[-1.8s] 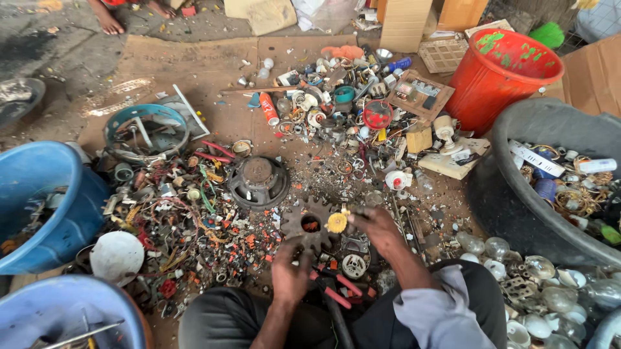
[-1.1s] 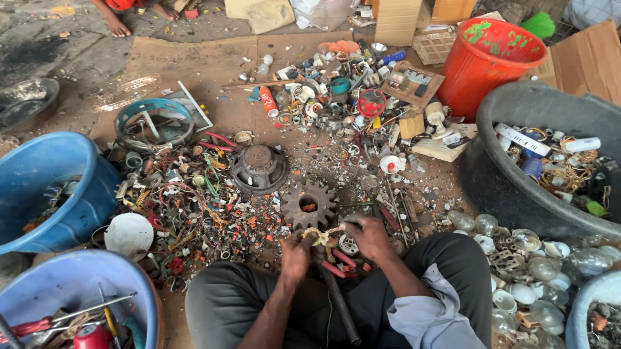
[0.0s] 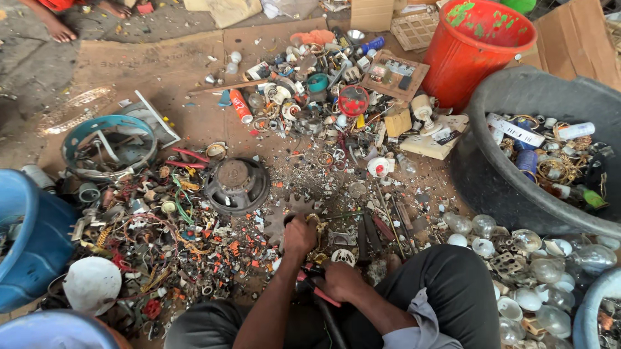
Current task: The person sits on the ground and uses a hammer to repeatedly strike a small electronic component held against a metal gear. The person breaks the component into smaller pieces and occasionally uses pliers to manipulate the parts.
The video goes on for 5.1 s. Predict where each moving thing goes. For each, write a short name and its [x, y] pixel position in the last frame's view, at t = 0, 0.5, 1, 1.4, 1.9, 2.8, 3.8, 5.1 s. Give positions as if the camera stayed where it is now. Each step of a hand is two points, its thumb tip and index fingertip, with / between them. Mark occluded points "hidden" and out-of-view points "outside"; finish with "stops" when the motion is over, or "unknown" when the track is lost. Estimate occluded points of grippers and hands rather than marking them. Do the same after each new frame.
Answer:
metal hammer with dark handle: [324, 312] [324, 312] [326, 311] [355, 302] [353, 240] [361, 235] [376, 226] [348, 279]
right hand: [316, 283]/[326, 270] [320, 272]/[333, 270] [317, 319]/[322, 279] [342, 317]/[347, 311] [340, 252]/[351, 234] [348, 247]/[361, 225] [359, 238]/[371, 222] [336, 273]/[338, 275]

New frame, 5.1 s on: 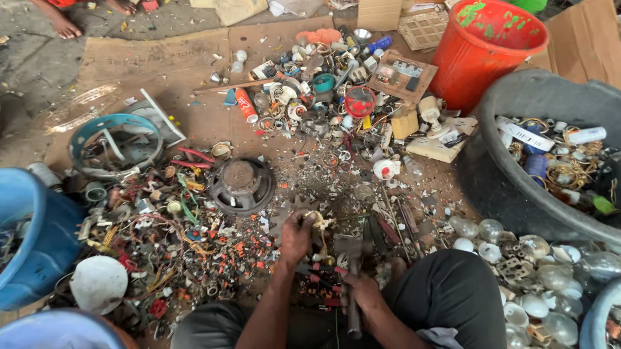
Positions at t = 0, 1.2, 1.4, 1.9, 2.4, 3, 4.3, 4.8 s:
small yellowish plastic component: [317, 220] [315, 278] [313, 279] [283, 262] [310, 229] [328, 223] [322, 222] [320, 223]
metal hammer with dark handle: [352, 278] [336, 310] [336, 312] [339, 296] [339, 274] [354, 278] [392, 228] [400, 233]
left hand: [314, 215]/[314, 216] [314, 269]/[311, 266] [310, 267]/[309, 265] [274, 257]/[273, 257] [305, 232]/[301, 226] [324, 223]/[316, 225] [320, 223]/[311, 227] [318, 224]/[310, 228]
right hand: [341, 272]/[343, 274] [330, 290]/[331, 284] [333, 292]/[332, 287] [330, 274]/[328, 262] [334, 270]/[342, 266] [345, 283]/[344, 281] [365, 248]/[377, 235] [372, 246]/[380, 236]

